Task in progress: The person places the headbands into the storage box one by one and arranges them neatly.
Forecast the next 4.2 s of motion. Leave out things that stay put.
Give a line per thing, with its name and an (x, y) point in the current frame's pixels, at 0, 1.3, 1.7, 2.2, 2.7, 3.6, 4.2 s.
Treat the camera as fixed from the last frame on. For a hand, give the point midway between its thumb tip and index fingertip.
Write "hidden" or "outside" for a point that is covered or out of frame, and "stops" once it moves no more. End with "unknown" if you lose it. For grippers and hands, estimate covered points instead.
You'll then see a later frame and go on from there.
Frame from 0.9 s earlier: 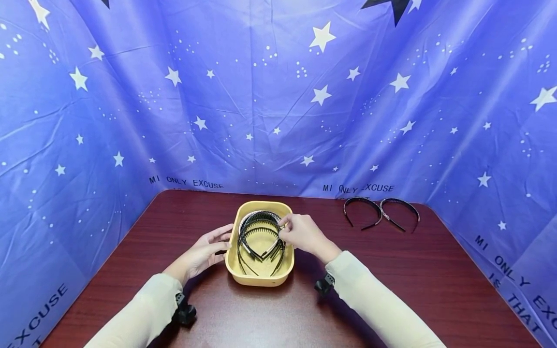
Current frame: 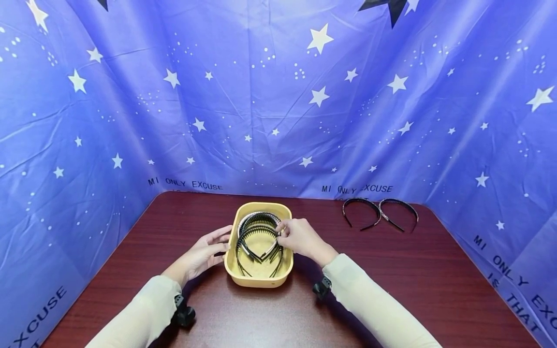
right hand: (282, 237) (285, 233) (295, 226) (319, 217) (344, 210) (377, 213) (382, 219)

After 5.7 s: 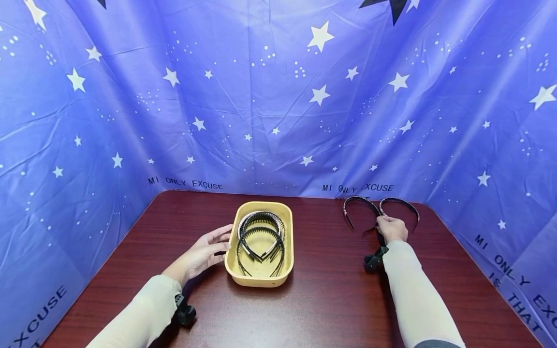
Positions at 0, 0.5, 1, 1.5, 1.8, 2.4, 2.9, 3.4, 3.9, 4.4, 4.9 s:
black toothed headband with small studs: (362, 213) (359, 216) (358, 217) (356, 218) (354, 217) (345, 216) (338, 214) (327, 210) (309, 213) (290, 222) (272, 234)
right hand: (386, 221) (382, 224) (381, 222) (380, 223) (377, 219) (369, 214) (363, 211) (352, 208) (335, 210) (316, 217) (298, 226)

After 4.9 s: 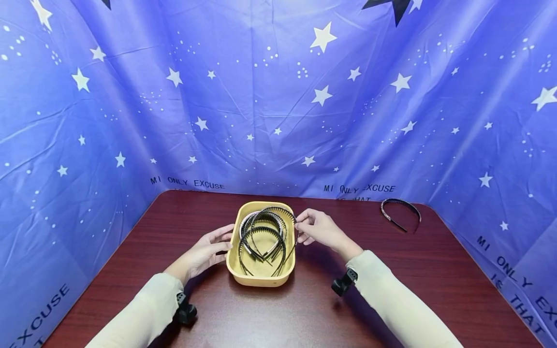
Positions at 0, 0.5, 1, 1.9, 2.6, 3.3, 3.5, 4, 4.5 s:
black toothed headband with small studs: (273, 234) (266, 239) (263, 244) (261, 247) stops
right hand: (300, 226) (293, 231) (290, 235) (287, 237) (285, 239) (286, 235) (288, 234) (301, 233) (331, 224)

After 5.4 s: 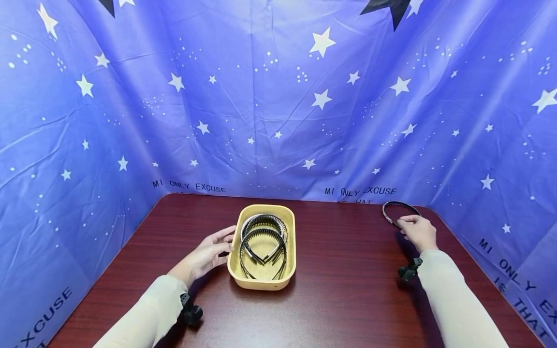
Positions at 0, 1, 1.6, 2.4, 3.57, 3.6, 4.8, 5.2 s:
black headband with rhinestone sides: (402, 216) (402, 218) (403, 218) (401, 221) (394, 225) (394, 225) (388, 229) (386, 229)
right hand: (405, 222) (429, 228) (428, 230) (425, 235) (422, 229) (422, 228) (415, 233) (413, 232)

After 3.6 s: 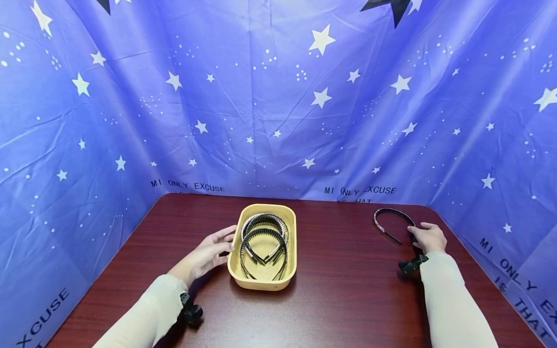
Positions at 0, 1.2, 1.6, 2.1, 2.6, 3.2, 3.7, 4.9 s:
black headband with rhinestone sides: (394, 225) (389, 229) (387, 229) (380, 225) (362, 223) (337, 224) (315, 226) (271, 241)
right hand: (422, 228) (416, 232) (413, 232) (406, 224) (387, 219) (360, 215) (340, 220) (297, 235)

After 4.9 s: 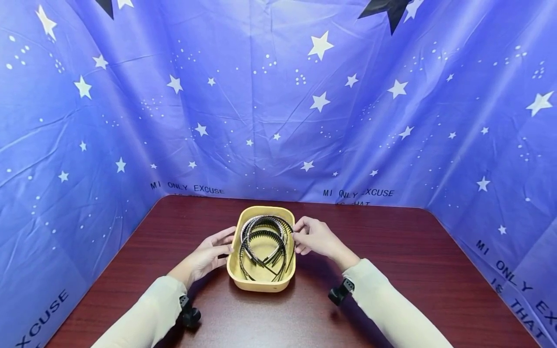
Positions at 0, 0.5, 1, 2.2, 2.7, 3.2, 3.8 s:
black headband with rhinestone sides: (271, 243) (265, 248) (262, 253) stops
right hand: (296, 236) (290, 242) (287, 245) (290, 243) (300, 242) (315, 242) (338, 244)

